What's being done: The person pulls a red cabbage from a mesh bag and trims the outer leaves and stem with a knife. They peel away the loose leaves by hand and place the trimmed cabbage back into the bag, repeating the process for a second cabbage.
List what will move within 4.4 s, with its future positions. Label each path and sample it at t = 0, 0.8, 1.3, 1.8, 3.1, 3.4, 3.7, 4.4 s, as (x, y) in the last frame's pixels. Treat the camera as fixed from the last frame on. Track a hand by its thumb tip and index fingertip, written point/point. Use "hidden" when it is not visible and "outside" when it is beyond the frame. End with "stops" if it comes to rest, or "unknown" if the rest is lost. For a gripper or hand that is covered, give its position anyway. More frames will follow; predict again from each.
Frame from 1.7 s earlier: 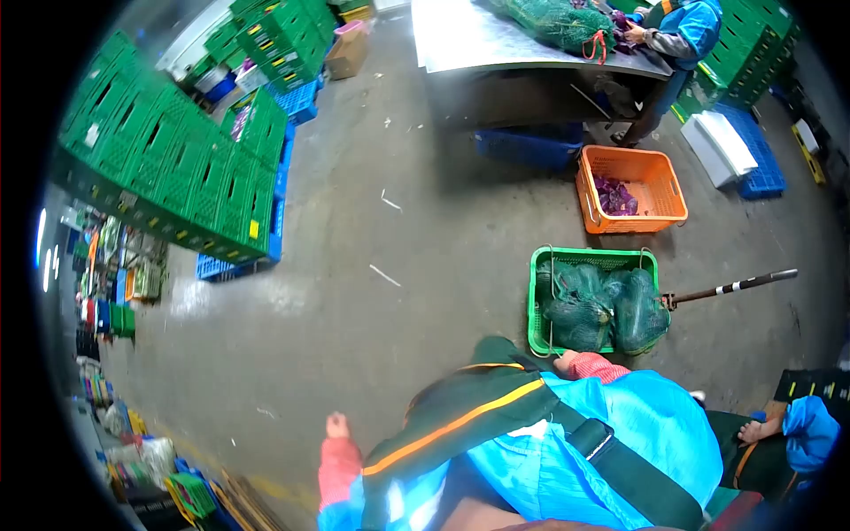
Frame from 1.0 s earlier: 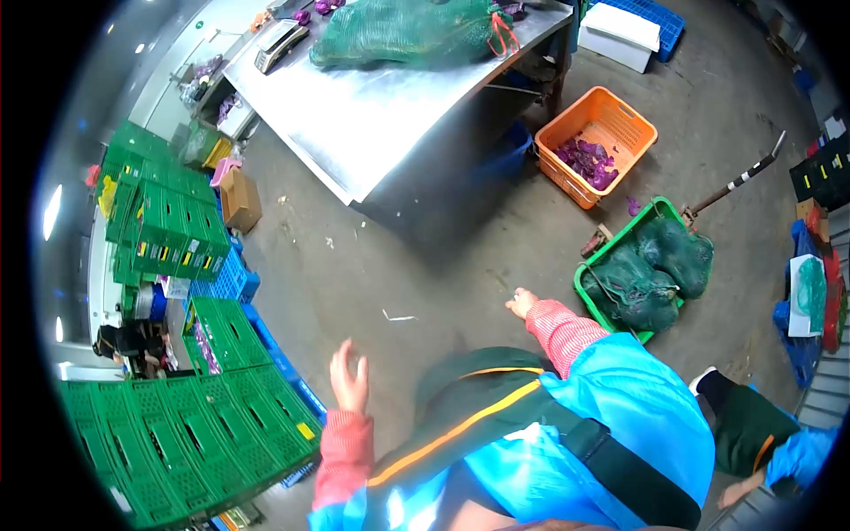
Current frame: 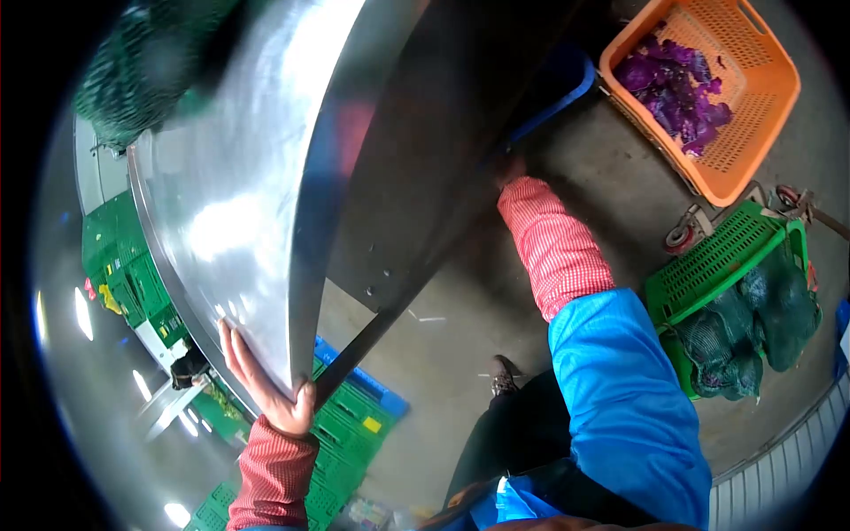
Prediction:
curved knife: (555, 254) (557, 161) (609, 257) (589, 312) (108, 282) hidden hidden hidden
blue plastic basket of green trimmings: (547, 90) (526, 142) (552, 209) (503, 301) stops
green mesh bag of red cabbages: (149, 64) (149, 64) (149, 64) (149, 64) (149, 64) (149, 64) outside (156, 18)
left hand: (312, 380)/(230, 331) (307, 374)/(231, 328) (308, 371)/(234, 330) (309, 366)/(233, 334) (142, 326)/(136, 310) unknown
right hand: (491, 146)/(502, 141) (527, 173)/(531, 174) (590, 267)/(593, 263) (577, 330)/(584, 336) (123, 314)/(125, 298) unknown

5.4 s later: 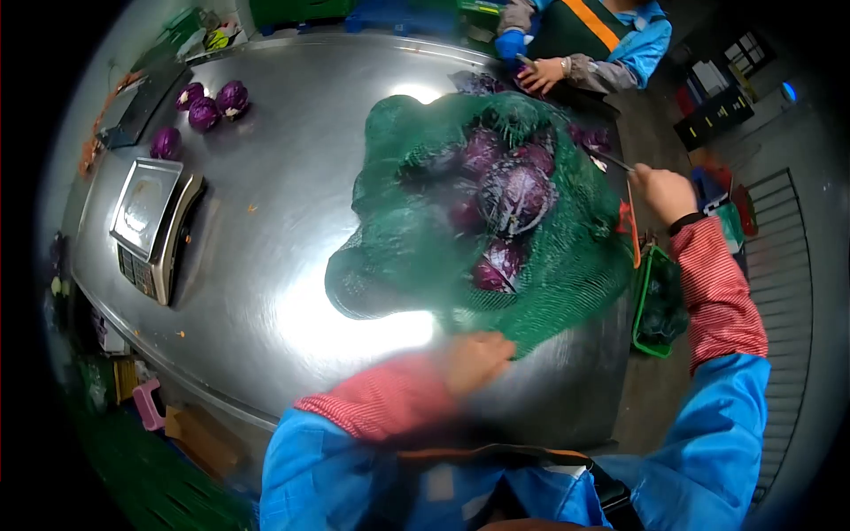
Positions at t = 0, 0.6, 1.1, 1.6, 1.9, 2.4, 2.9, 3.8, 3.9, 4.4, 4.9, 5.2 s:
curved knife: (616, 163) (618, 329) (586, 299) (554, 182) (671, 280) (632, 368) (590, 365) (575, 360) (578, 362) (575, 388) (582, 360) (577, 355)
green mesh bag of red cabbages: (478, 219) (495, 226) (477, 213) stops
red cabbage: (517, 195) (517, 195) (517, 195) (515, 194) (624, 284) (576, 363) (579, 353) (560, 378) (554, 385) (566, 393) (555, 380) (558, 389)
left hand: (507, 368)/(507, 353) (549, 392)/(563, 360) (505, 313)/(504, 298) (502, 189)/(478, 166) (608, 337)/(590, 244) (577, 384)/(544, 361) (579, 372)/(578, 334) (575, 402)/(549, 357) (565, 410)/(544, 367) (566, 414)/(567, 369) (565, 395)/(551, 356) (569, 407)/(557, 360)
right hand: (634, 176)/(644, 180) (630, 346)/(633, 354) (578, 320)/(579, 313) (546, 191)/(534, 203) (647, 306)/(658, 279) (619, 388)/(619, 380) (585, 395)/(586, 388) (574, 375)/(566, 379) (574, 380)/(565, 376) (577, 399)/(572, 396) (582, 378)/(580, 380) (575, 374)/(580, 367)

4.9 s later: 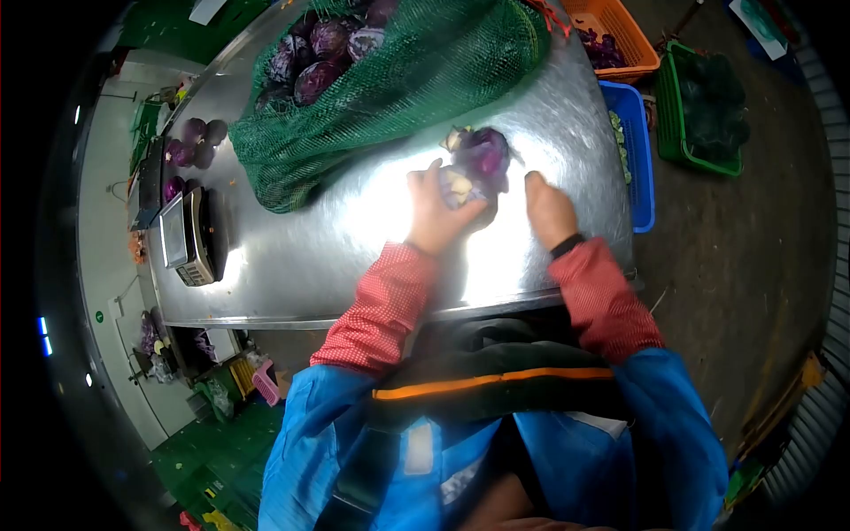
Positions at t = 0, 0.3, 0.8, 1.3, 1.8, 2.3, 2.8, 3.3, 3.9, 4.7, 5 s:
curved knife: (519, 161) (479, 152) (489, 192) (505, 195) (501, 189) (506, 135) (469, 168) (475, 180) (471, 155) (503, 140) (513, 135)
red cabbage: (465, 192) (457, 201) (454, 211) (477, 194) (474, 190) (464, 210) (445, 220) (444, 218) (467, 205) (464, 186) (438, 222)
left hand: (484, 208)/(440, 164) (478, 220)/(440, 165) (472, 247)/(422, 196) (502, 198)/(449, 157) (498, 191)/(444, 157) (489, 230)/(446, 173) (461, 249)/(425, 194) (467, 239)/(418, 192) (473, 236)/(449, 166) (493, 213)/(439, 161) (465, 252)/(418, 187)
right hand: (527, 184)/(532, 189) (485, 177)/(498, 168) (479, 213)/(492, 185) (516, 207)/(524, 207) (514, 199)/(522, 201) (506, 162)/(518, 160) (476, 201)/(486, 190) (474, 201)/(487, 184) (483, 183)/(487, 172) (489, 171)/(508, 143) (517, 164)/(524, 155)

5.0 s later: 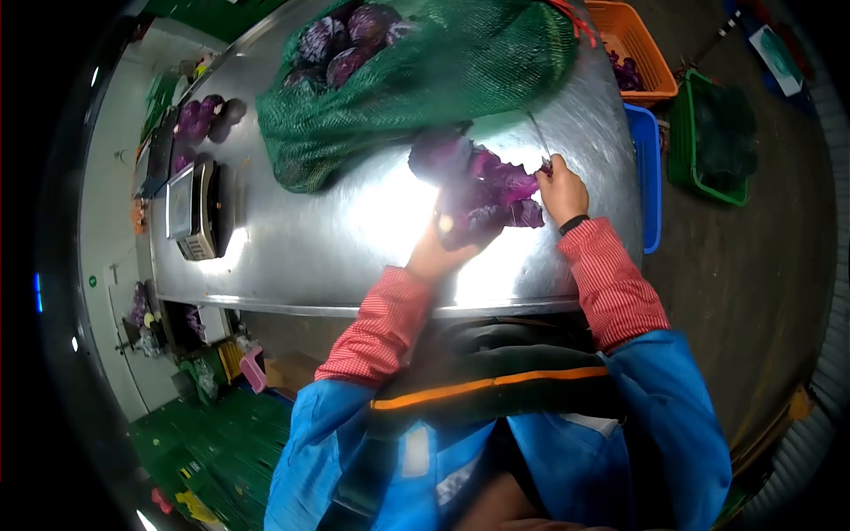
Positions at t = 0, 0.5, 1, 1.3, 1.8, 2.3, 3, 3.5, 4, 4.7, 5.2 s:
curved knife: (541, 142) (520, 159) (493, 182) (538, 175) (536, 178) (534, 182) (566, 160) (583, 147) (507, 160) (524, 163) (471, 181)
red cabbage: (469, 214) (481, 218) (484, 208) (503, 209) (482, 214) (508, 199) (526, 193) (484, 209) (485, 215) (485, 230) (483, 226)
left hand: (489, 248)/(447, 180) (483, 255)/(462, 183) (509, 245)/(465, 181) (524, 240)/(484, 179) (494, 230)/(446, 199) (508, 230)/(496, 162) (546, 211)/(509, 166) (511, 229)/(473, 181) (501, 244)/(465, 190) (496, 267)/(473, 197) (499, 253)/(467, 191)
right hand: (541, 170)/(549, 163) (497, 188)/(501, 181) (497, 211)/(513, 188) (542, 215)/(547, 206) (542, 191)/(551, 180) (525, 197)/(536, 180) (593, 179)/(593, 177) (577, 174)/(589, 175) (522, 190)/(529, 190) (514, 200)/(529, 172) (487, 214)/(483, 196)

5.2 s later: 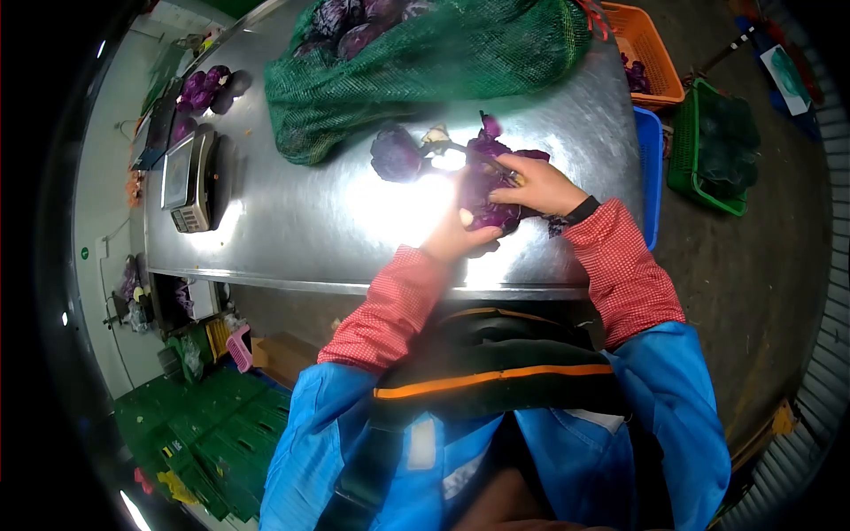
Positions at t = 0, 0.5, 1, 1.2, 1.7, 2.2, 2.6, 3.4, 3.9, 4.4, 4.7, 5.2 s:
curved knife: (478, 158) (478, 167) (481, 163) (486, 166) (536, 152) (524, 167) (530, 158) (532, 187) (539, 175) (582, 174) (572, 168) (553, 156)
red cabbage: (487, 203) (486, 210) (500, 214) (507, 218) (488, 207) (480, 198) (481, 193) (483, 198) (486, 195) (484, 187) (486, 186) (480, 201)
left hand: (502, 231)/(473, 168) (494, 244)/(464, 169) (503, 245)/(482, 167) (509, 245)/(497, 163) (502, 241)/(482, 172) (502, 224)/(483, 168) (499, 220)/(477, 171) (494, 196)/(477, 164) (490, 182)/(479, 169) (499, 181)/(504, 167) (470, 163)/(494, 160) (483, 197)/(487, 175)
right hand: (492, 191)/(489, 175) (500, 182)/(503, 168) (501, 191)/(507, 181) (508, 190)/(514, 180) (546, 176)/(554, 175) (520, 200)/(519, 193) (524, 194)/(530, 191) (520, 211)/(518, 184) (542, 222)/(542, 202) (579, 213)/(581, 207) (537, 201)/(554, 141) (556, 208)/(564, 194)

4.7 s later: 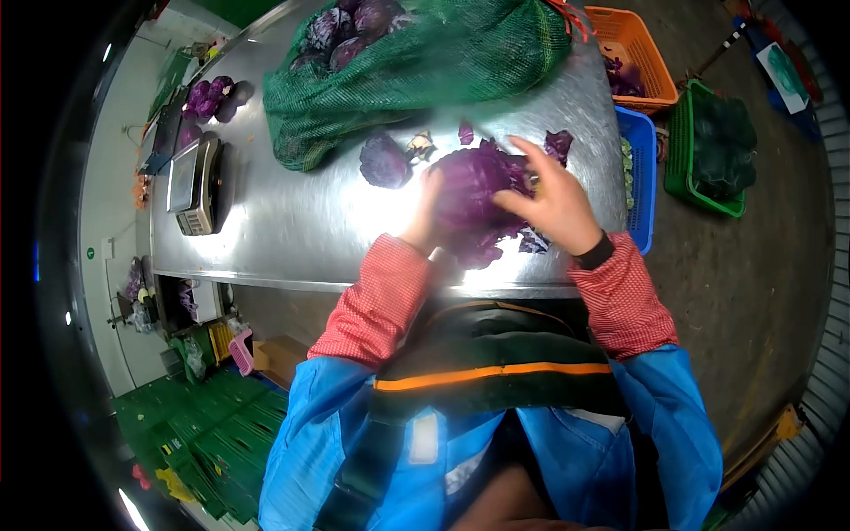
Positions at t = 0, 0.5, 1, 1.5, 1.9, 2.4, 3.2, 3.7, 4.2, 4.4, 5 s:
curved knife: (537, 165) (514, 153) (484, 151) (440, 103) (346, 5) (389, 51) (517, 168) (504, 163) (513, 170) (516, 171) (483, 163)
red cabbage: (470, 190) (466, 205) (464, 206) (292, 207) (225, 117) stops
red cabbage: hidden hidden hidden hidden (366, 71) (388, 90) (443, 171) (460, 172) (481, 165) (480, 162) (454, 198)
left hand: (439, 165)/(467, 163) (456, 197)/(464, 178) (434, 181)/(479, 185) (269, 214)/(301, 210) (368, 79)/(350, 94) (352, 97)/(380, 113) (436, 214)/(405, 164) (461, 178)/(433, 139) (489, 172)/(454, 134) (489, 177)/(459, 137) (442, 189)/(424, 184)
right hand: (499, 197)/(516, 140) (519, 203)/(527, 190) (480, 195)/(483, 175) (446, 139)/(447, 134) (350, 17)/(355, 3) (382, 68)/(419, 66) (511, 193)/(513, 187) (514, 195)/(514, 183) (526, 185)/(526, 181) (526, 186)/(525, 182) (482, 183)/(486, 177)

